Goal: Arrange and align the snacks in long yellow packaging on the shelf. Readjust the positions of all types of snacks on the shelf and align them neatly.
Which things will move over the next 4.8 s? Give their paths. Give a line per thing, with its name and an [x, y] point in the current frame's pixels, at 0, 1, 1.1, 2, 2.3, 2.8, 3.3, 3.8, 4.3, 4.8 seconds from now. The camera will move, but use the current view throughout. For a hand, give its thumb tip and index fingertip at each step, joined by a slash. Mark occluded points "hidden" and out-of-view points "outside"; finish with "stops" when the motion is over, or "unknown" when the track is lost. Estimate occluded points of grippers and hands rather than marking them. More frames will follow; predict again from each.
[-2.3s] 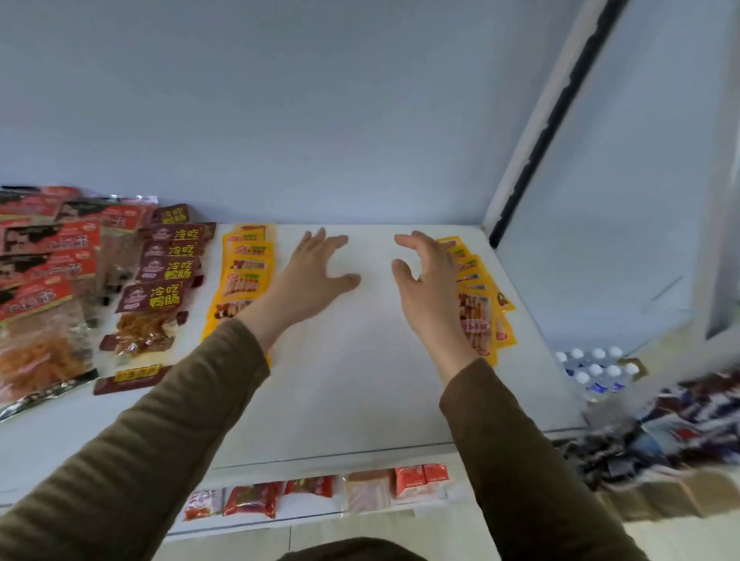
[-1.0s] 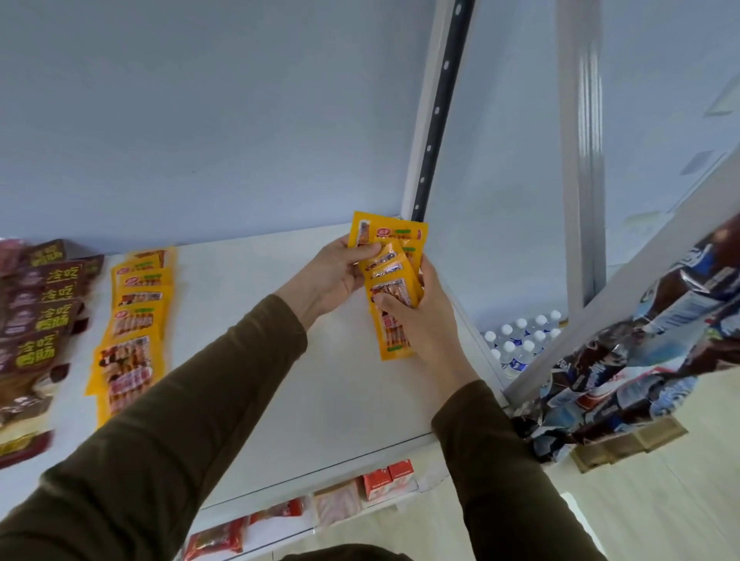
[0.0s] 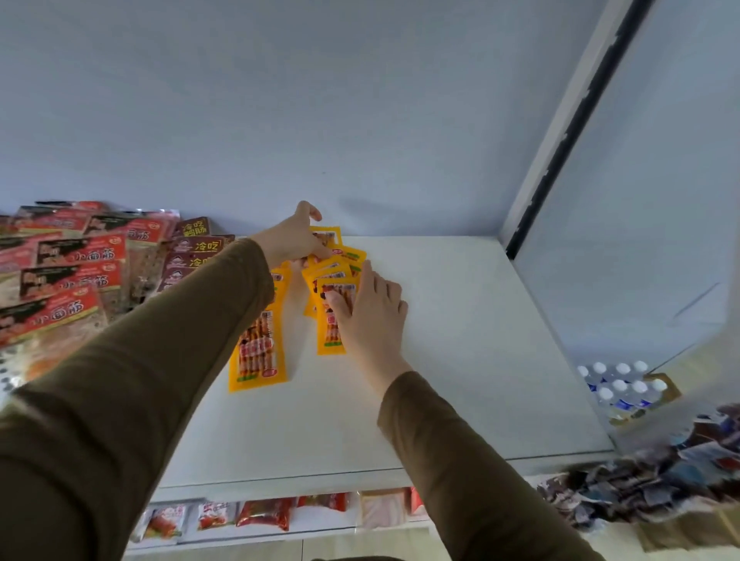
left hand: [327, 254]/[317, 221] [302, 283]/[303, 258] [278, 296]/[281, 272] outside outside outside outside outside outside outside
right hand: [333, 288]/[369, 259] [333, 300]/[336, 272] [318, 302]/[320, 274] outside outside outside outside outside outside outside

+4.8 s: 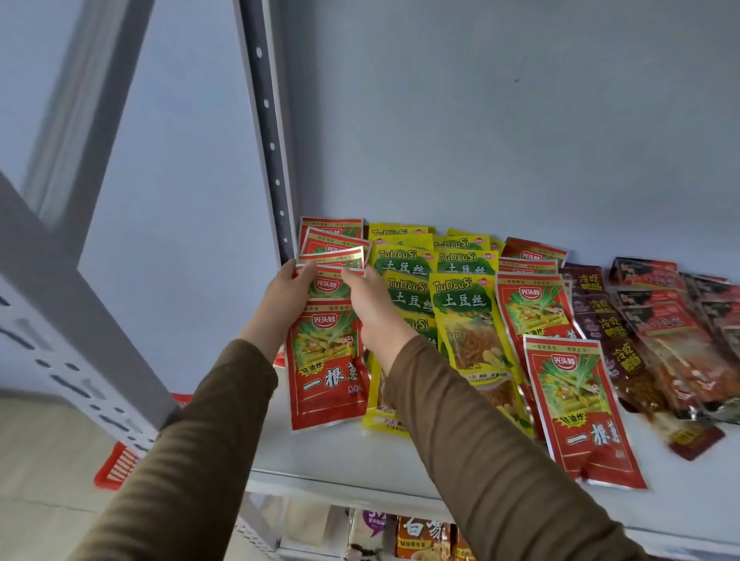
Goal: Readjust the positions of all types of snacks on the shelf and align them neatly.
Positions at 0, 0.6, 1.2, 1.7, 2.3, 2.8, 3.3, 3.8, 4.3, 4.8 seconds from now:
red and green onion snack pouch: [326, 364] [322, 367] [319, 373] [304, 372] [301, 381] stops
yellow-green shredded potato pouch: [399, 370] [399, 370] [399, 370] [399, 370] [399, 370] [421, 387] [402, 379] [395, 382] stops
yellow-green shredded potato pouch: [472, 326] [472, 326] [472, 326] [472, 326] [472, 326] [472, 326] [513, 335] [508, 325] [506, 318] [506, 318]
left hand: [316, 260]/[311, 265] [271, 268]/[293, 295] [251, 306]/[261, 303] [269, 313]/[297, 322] [286, 281]/[300, 298] [437, 365]/[433, 315] [428, 365]/[413, 319] [442, 383]/[432, 329] [449, 382]/[437, 334] [452, 400]/[442, 345]
right hand: [342, 265]/[341, 265] [358, 270]/[336, 284] [351, 326]/[346, 311] [342, 338]/[351, 310] [346, 297]/[346, 287] [438, 289]/[427, 287] [454, 290]/[434, 294] [440, 260]/[427, 267] [430, 244]/[424, 255] [459, 238]/[450, 250]

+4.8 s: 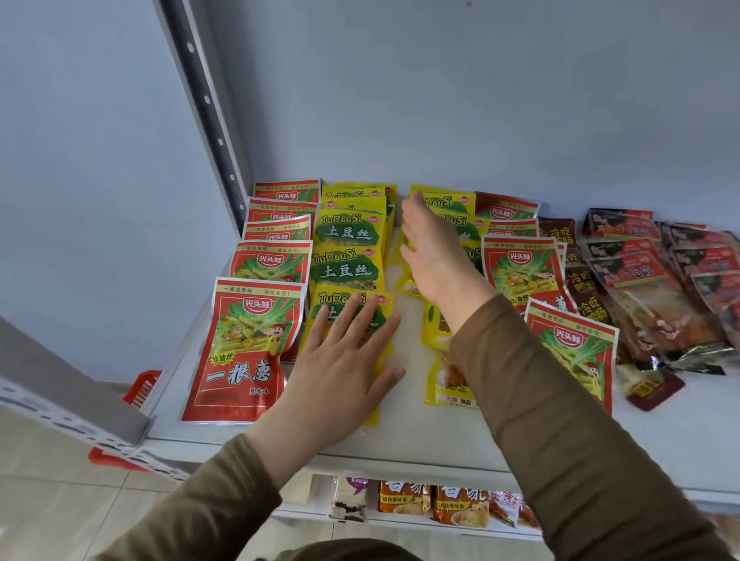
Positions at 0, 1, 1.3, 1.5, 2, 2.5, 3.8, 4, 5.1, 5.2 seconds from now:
yellow-green shredded potato pouch: [345, 353] [342, 329] stops
yellow-green shredded potato pouch: [445, 312] [463, 288] [455, 292] [449, 313] [444, 354] stops
red and green onion snack pouch: [571, 361] [571, 361] [571, 361] [571, 361] [571, 361] [571, 361] [571, 361] [571, 361] [575, 386] [559, 381]
left hand: [401, 362]/[396, 307] [497, 375]/[481, 305] [482, 379]/[471, 298] [467, 374]/[466, 319] [491, 403]/[463, 371] [475, 367]/[462, 310] [474, 365]/[460, 306] [477, 363]/[460, 306] [630, 480]/[621, 390] [615, 455]/[599, 373]
right hand: [412, 192]/[409, 207] [501, 240]/[475, 246] [511, 239]/[479, 246] [506, 243]/[478, 246] [488, 240]/[466, 247] [454, 225]/[469, 224] [476, 181]/[469, 193] [467, 211]/[471, 204] [637, 291]/[618, 275] [628, 287]/[614, 271]

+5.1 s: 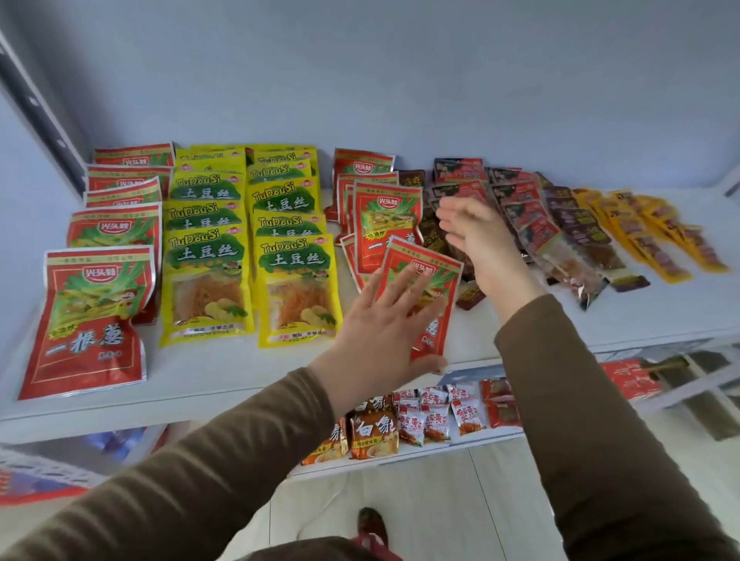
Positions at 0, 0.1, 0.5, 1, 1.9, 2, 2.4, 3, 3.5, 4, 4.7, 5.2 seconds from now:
red and green onion snack pouch: [416, 298] [407, 297] [408, 287] [406, 285] [402, 308] [380, 227] stops
red and green onion snack pouch: [387, 217] [387, 217] [363, 218] [352, 221] [424, 237] [421, 263] [423, 308] [423, 307] [410, 299] [400, 289] stops
left hand: [448, 355]/[444, 293] [441, 341]/[431, 284] [457, 333]/[431, 278] [454, 331]/[428, 281] [452, 323]/[383, 249] [459, 337]/[374, 252] [467, 357]/[439, 301] [480, 351]/[444, 291] [454, 326]/[429, 267] [449, 309]/[433, 257] [448, 303]/[428, 254] [437, 293]/[417, 247]
right hand: [452, 214]/[440, 204] [447, 212]/[439, 202] [394, 206]/[405, 186] [369, 199]/[377, 199] [448, 199]/[441, 202] [445, 217]/[440, 217] [424, 252]/[425, 246] [380, 204]/[380, 207] [393, 188]/[392, 180] [403, 167]/[390, 179] [399, 158]/[381, 174] [485, 157]/[476, 149]

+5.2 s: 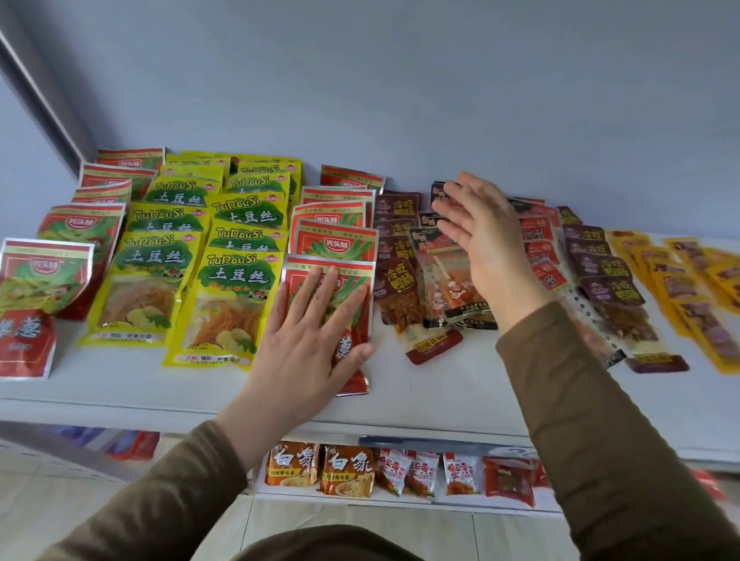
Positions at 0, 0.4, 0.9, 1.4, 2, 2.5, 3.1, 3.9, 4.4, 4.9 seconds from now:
red and green onion snack pouch: [351, 179] [351, 179] [351, 179] [351, 179] [351, 179] [351, 179] [351, 179] [353, 179] [337, 174] [337, 178]
maroon duck snack packet: [409, 307] [401, 292] [405, 292] [415, 296] [419, 290] [414, 288] stops
clear gluten snack pack with red-black header: [453, 278] [453, 278] [516, 262] [540, 257] [524, 235] stops
left hand: [368, 339]/[360, 281] [458, 358]/[436, 301] [455, 349]/[431, 314] [438, 327]/[424, 299] [452, 324]/[433, 281] [456, 314]/[437, 277] stops
right hand: [458, 186]/[456, 176] [421, 220]/[397, 237] [484, 211]/[451, 233] [477, 245]/[454, 234] [452, 184]/[426, 212] [412, 172]/[393, 204] [425, 179]/[410, 201] [391, 187]/[390, 197] [375, 168]/[364, 186] [446, 142]/[421, 168]

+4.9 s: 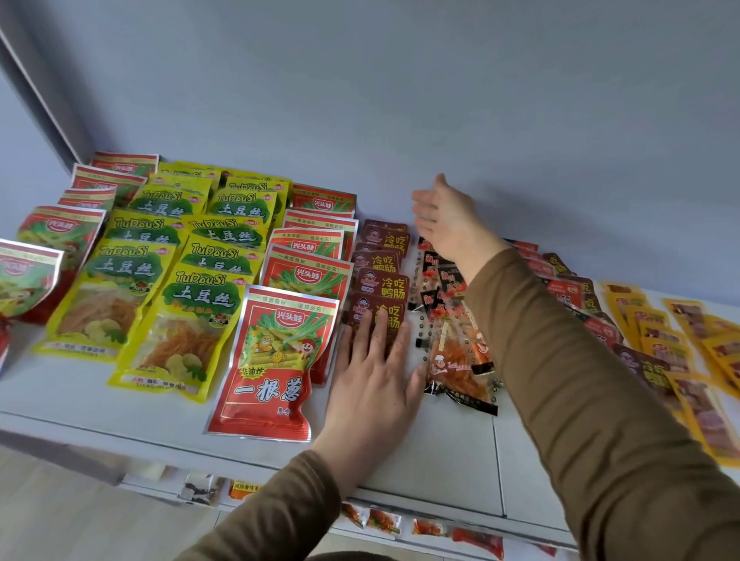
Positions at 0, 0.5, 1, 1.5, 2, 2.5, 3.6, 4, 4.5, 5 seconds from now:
clear gluten snack pack with red-black header: [496, 290] [496, 290] [496, 290] [496, 290] [476, 326] [510, 324] [461, 395] [468, 404] [466, 409] [466, 401]
left hand: [421, 361]/[404, 316] [424, 360]/[399, 310] [409, 367]/[400, 320] [432, 364]/[422, 314] [477, 419]/[474, 362] [414, 368]/[423, 343] [507, 477]/[486, 383] [524, 494]/[497, 396] [512, 498]/[500, 404] [481, 417]/[461, 346]
right hand: [434, 179]/[410, 200] [406, 203]/[391, 231] [401, 223]/[385, 246] [517, 207]/[493, 207] [466, 316]/[505, 254] [527, 307]/[538, 276] [500, 330]/[514, 304] [484, 327]/[503, 316] [489, 337]/[488, 345] [493, 317]/[504, 312]

